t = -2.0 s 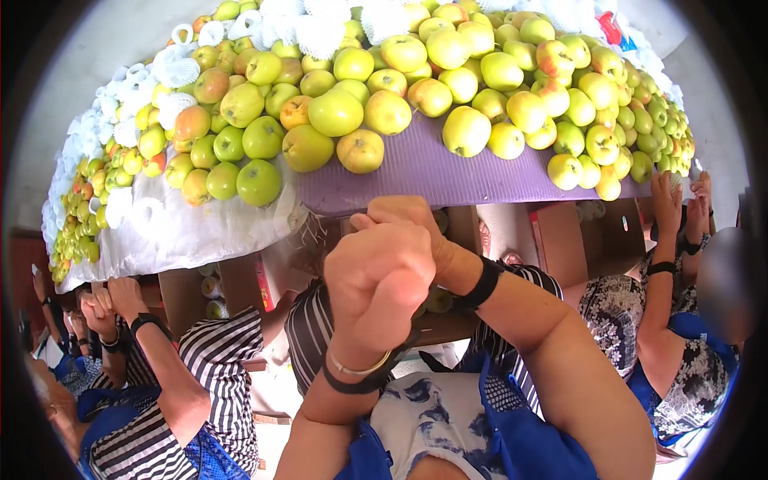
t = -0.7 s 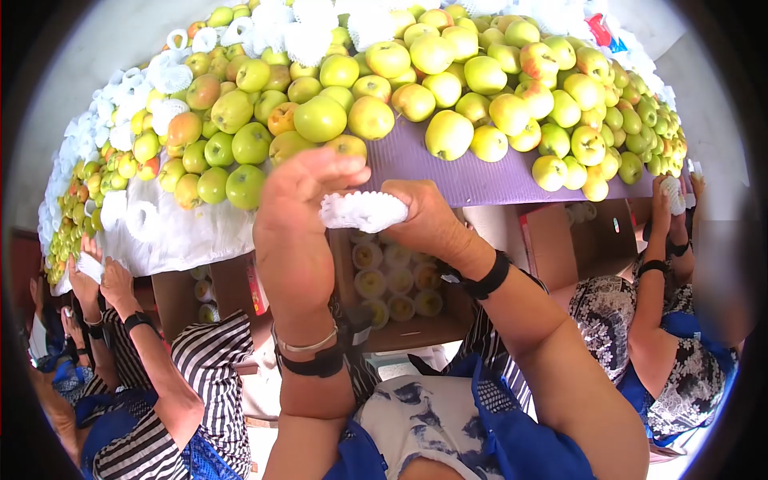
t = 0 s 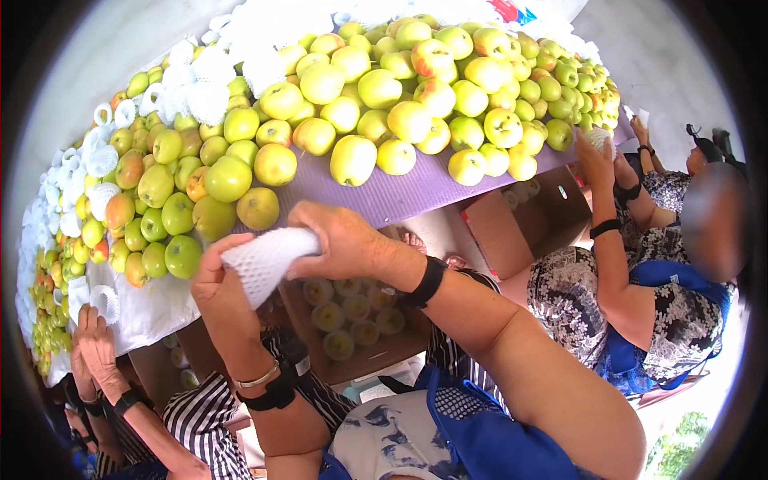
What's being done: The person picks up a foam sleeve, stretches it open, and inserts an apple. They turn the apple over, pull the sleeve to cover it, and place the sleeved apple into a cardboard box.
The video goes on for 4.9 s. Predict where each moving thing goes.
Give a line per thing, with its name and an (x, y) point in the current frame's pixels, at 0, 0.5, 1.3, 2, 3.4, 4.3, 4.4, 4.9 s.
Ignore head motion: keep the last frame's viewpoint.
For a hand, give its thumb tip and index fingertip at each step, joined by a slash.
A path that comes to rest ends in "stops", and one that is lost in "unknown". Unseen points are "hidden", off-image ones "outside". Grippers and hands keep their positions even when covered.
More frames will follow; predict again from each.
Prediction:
white foam net sleeve: (269, 259) (247, 245) (238, 224) (235, 223) (261, 181) (246, 191) (247, 194) (274, 212)
yellow-green apple with red blush: (467, 167) (470, 159) (404, 151) (283, 304) (291, 191) (256, 215) (254, 216) (269, 227)
left hand: (242, 262)/(244, 237) (208, 251)/(214, 233) (222, 243)/(211, 234) (235, 240)/(226, 253) (281, 230)/(258, 217) (249, 230)/(221, 196) (246, 231)/(220, 196) (257, 235)/(243, 200)
right hand: (297, 255)/(303, 228) (452, 153)/(473, 136) (419, 161)/(402, 130) (313, 334)/(253, 278) (290, 222)/(286, 163) (288, 216)/(275, 196) (283, 230)/(265, 204) (297, 181)/(309, 152)

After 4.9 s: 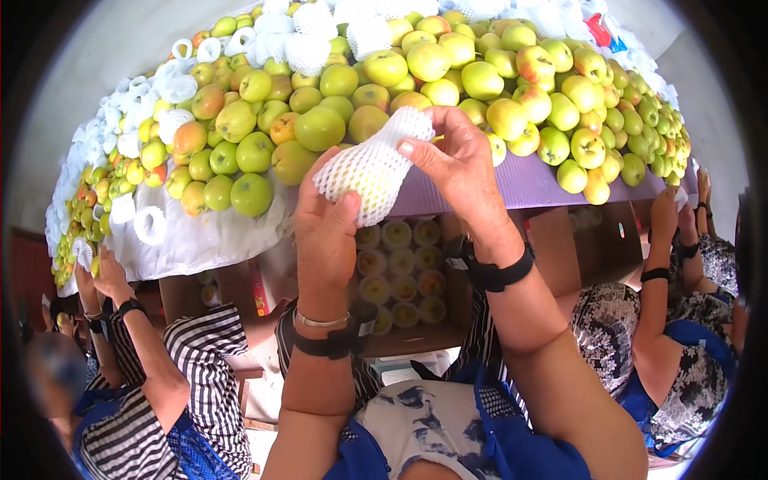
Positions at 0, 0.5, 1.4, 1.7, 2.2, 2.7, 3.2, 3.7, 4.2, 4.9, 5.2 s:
white foam net sleeve: (370, 172) (371, 175) (367, 177) (339, 172) (328, 160) (344, 184) (386, 198) (360, 183) (339, 190) (352, 206) (367, 200)
yellow-green apple with red blush: (360, 185) (359, 188) (362, 187) (343, 181) (332, 162) (351, 181) (396, 207) (357, 179) (340, 185) (360, 198) (383, 199)
left hand: (350, 189)/(339, 152) (342, 185)/(344, 160) (360, 192)/(343, 154) (351, 194)/(331, 159) (305, 199)/(309, 147) (306, 189)/(319, 154) (346, 202)/(360, 163) (314, 189)/(335, 151) (312, 187)/(334, 155) (313, 179)/(346, 160) (314, 179)/(356, 173)
right hand: (400, 148)/(416, 123) (405, 153)/(413, 151) (388, 159)/(384, 141) (360, 192)/(348, 171) (337, 210)/(325, 191) (384, 165)/(384, 142) (405, 133)/(391, 140) (401, 148)/(391, 153) (388, 161)/(381, 154) (366, 244)/(345, 142) (377, 225)/(363, 174)

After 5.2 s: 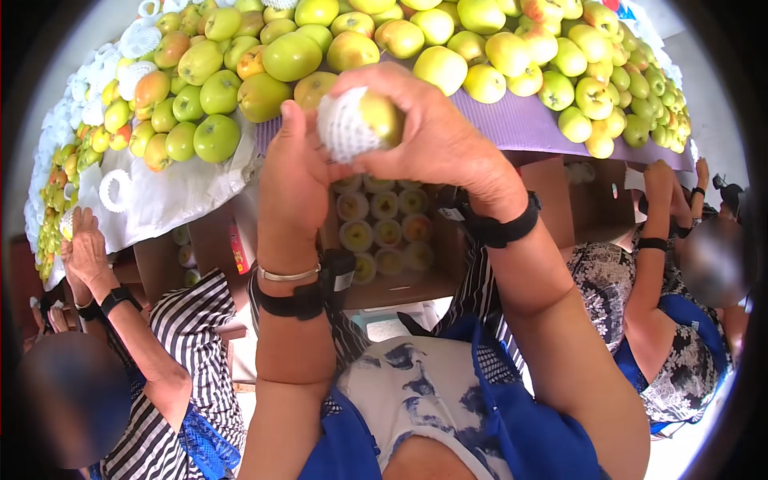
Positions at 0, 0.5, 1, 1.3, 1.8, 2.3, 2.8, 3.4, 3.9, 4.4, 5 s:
white foam net sleeve: (350, 124) (528, 275) (389, 216) (380, 211) (378, 204) (377, 203) (377, 204) hidden hidden hidden hidden
yellow-green apple with red blush: (370, 121) (542, 276) (392, 216) (382, 210) (379, 204) (378, 203) (379, 203) hidden hidden hidden hidden
white foam net sleeve: outside outside outside outside outside outside outside outside outside outside (318, 92)
left hand: (284, 103)/(336, 97) (195, 133)/(250, 119) (182, 145)/(226, 127) (172, 163)/(209, 138) (179, 168)/(212, 147) (179, 172)/(212, 151) (190, 159)/(225, 140) (199, 143)/(233, 133) (217, 137)/(243, 129) (194, 145)/(217, 135) (253, 119)/(265, 94)
right hand: (363, 154)/(345, 92) (524, 318)/(527, 231) (374, 221)/(390, 196) (374, 218)/(381, 193) (370, 210)/(385, 193) (373, 210)/(383, 193) (372, 215)/(388, 191) (367, 233)/(371, 226) outside outside (357, 57)/(315, 64)

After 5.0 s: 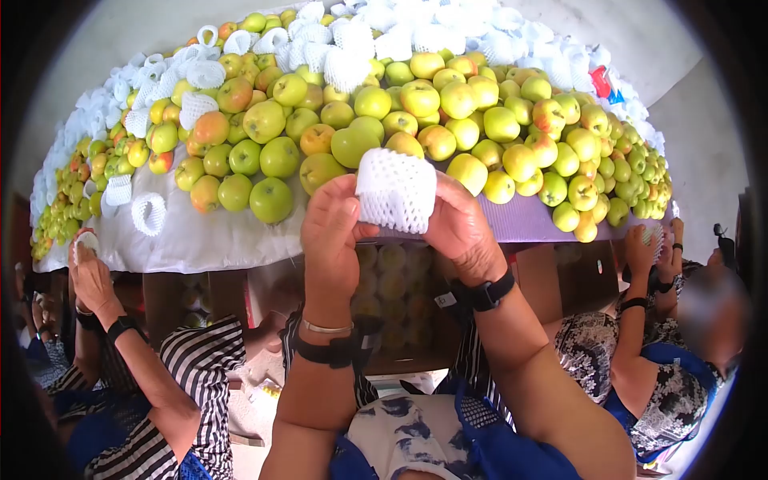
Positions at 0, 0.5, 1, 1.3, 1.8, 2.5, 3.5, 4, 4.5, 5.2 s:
white foam net sleeve: (396, 190) (405, 200) (401, 213) (417, 228) (441, 207) (436, 199) (389, 223) hidden hidden (407, 196)
left hand: (349, 200)/(353, 179) (387, 200)/(371, 172) (385, 200)/(383, 191) (388, 199)/(397, 190) (415, 221)/(423, 209) (396, 201)/(406, 174) (402, 213)/(411, 193) (471, 255)/(447, 273) (428, 276)/(421, 316) (328, 195)/(353, 171)
right hand: (436, 172)/(397, 166) (432, 183)/(412, 185) (411, 217)/(414, 189) (436, 204)/(421, 206) (464, 177)/(451, 171) (469, 171)/(453, 169) (396, 265)/(386, 252) (375, 250)/(384, 246) (372, 267)/(392, 258) (437, 203)/(433, 191)

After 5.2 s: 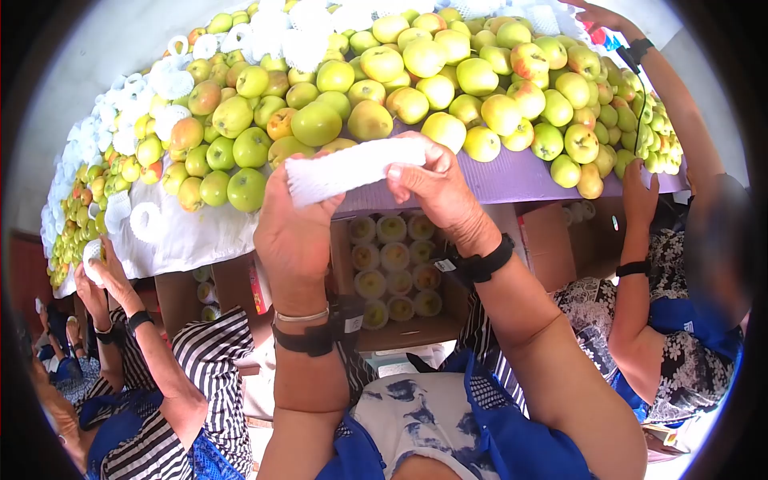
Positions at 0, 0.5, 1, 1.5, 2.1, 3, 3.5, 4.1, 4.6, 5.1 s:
white foam net sleeve: (354, 168) (364, 170) (340, 159) (345, 130) (335, 149) (392, 213) (306, 177) (304, 166) (300, 177) (266, 186)
yellow-green apple: (502, 114) (502, 114) (506, 110) (498, 108) (481, 96) (385, 162) (411, 145) (377, 146) (346, 183) (348, 211)
left hand: (268, 183)/(294, 154) (316, 189)/(321, 160) (291, 174)/(304, 154) (317, 177)/(308, 142) (295, 167)/(301, 146) (369, 189)/(370, 182) (295, 180)/(277, 188) (283, 174)/(296, 135) (298, 189)/(293, 154) (251, 184)/(243, 192)
right hand: (386, 171)/(383, 159) (400, 167)/(397, 160) (496, 118)/(527, 96) (489, 123)/(516, 95) (499, 105)/(483, 84) (393, 182)/(375, 125) (417, 197)/(391, 97) (361, 171)/(386, 117) (352, 194)/(341, 163) (376, 245)/(327, 166)

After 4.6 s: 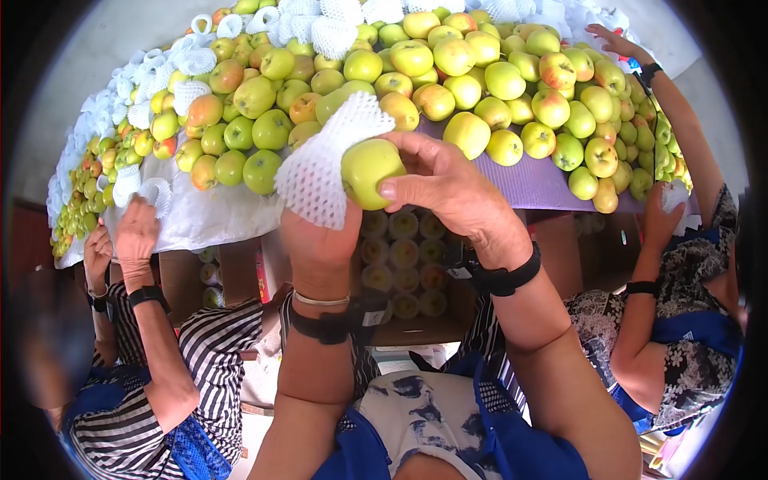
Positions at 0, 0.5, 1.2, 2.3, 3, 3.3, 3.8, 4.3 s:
white foam net sleeve: (326, 162) (290, 168) (352, 167) (370, 147) (365, 137) (366, 145) (392, 158) (394, 154)
yellow-green apple: (373, 173) (376, 202) (382, 147) (372, 158) (358, 152) (356, 162) (379, 168) (384, 165)
left hand: (324, 174)/(321, 138) (274, 165)/(266, 172) (336, 162)/(331, 152) (377, 168)/(345, 133) (347, 166)/(332, 128) (349, 163)/(340, 129) (365, 164)/(365, 135) (377, 167)/(372, 134)
right hand: (382, 185)/(370, 152) (410, 238)/(361, 153) (404, 158)/(376, 125) (381, 180)/(383, 124) (385, 180)/(382, 161) (412, 140)/(422, 126) (435, 125)/(440, 130) (413, 136)/(417, 126)

